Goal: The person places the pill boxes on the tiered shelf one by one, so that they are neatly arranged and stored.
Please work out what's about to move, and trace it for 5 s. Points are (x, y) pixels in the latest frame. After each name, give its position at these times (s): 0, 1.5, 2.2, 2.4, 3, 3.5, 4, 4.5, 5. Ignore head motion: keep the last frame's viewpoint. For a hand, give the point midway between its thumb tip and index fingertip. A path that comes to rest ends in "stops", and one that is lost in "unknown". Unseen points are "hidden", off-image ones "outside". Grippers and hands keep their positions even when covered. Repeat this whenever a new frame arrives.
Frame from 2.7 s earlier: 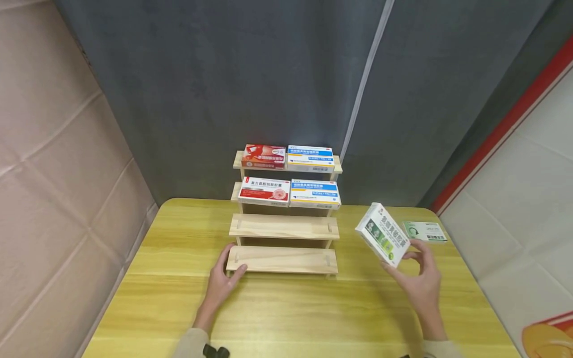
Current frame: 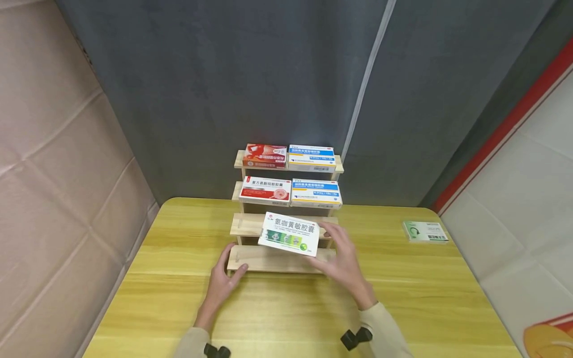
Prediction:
white pill box with green picture strip: (289, 235) (265, 227) stops
right hand: (311, 243) (284, 230) (284, 228) (284, 228) (304, 231) (324, 230) (346, 229) (365, 227) (381, 227)

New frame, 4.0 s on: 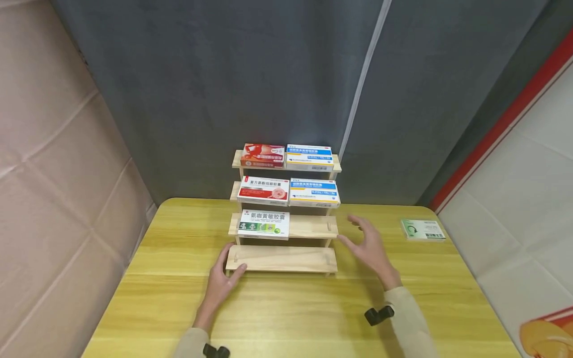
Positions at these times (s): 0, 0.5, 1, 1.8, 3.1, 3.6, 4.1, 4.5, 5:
right hand: (344, 228) (363, 226) (379, 226) (400, 229) (421, 235) (430, 237) (429, 243) (427, 251) (431, 244)

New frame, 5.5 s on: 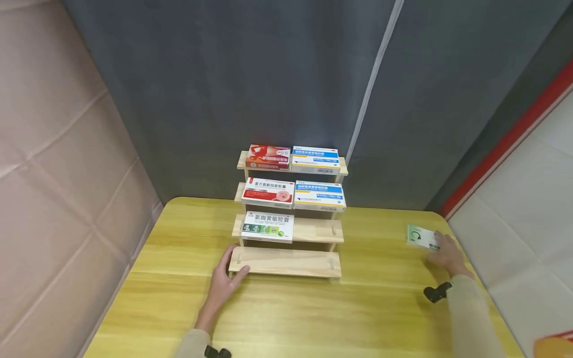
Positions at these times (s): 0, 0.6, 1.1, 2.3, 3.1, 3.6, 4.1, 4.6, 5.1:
green and white pill box with head graphic: (426, 240) (423, 241) (423, 243) (427, 243) (428, 241) (431, 239) (434, 235) (431, 233) (422, 227)
right hand: (437, 246) (441, 251) (441, 260) (445, 260) (446, 258) (445, 258) (446, 255) (444, 253) (438, 248)

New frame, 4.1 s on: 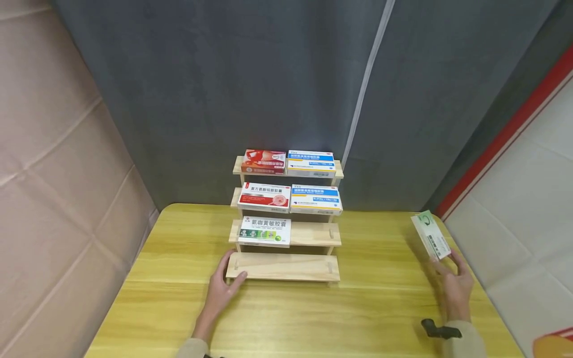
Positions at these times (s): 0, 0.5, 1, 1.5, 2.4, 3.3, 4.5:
green and white pill box with head graphic: (431, 236) (428, 234) (419, 228) (410, 225) (375, 230) (347, 241) (319, 236)
right hand: (444, 255) (441, 253) (435, 248) (428, 246) (400, 249) (372, 254) (342, 242)

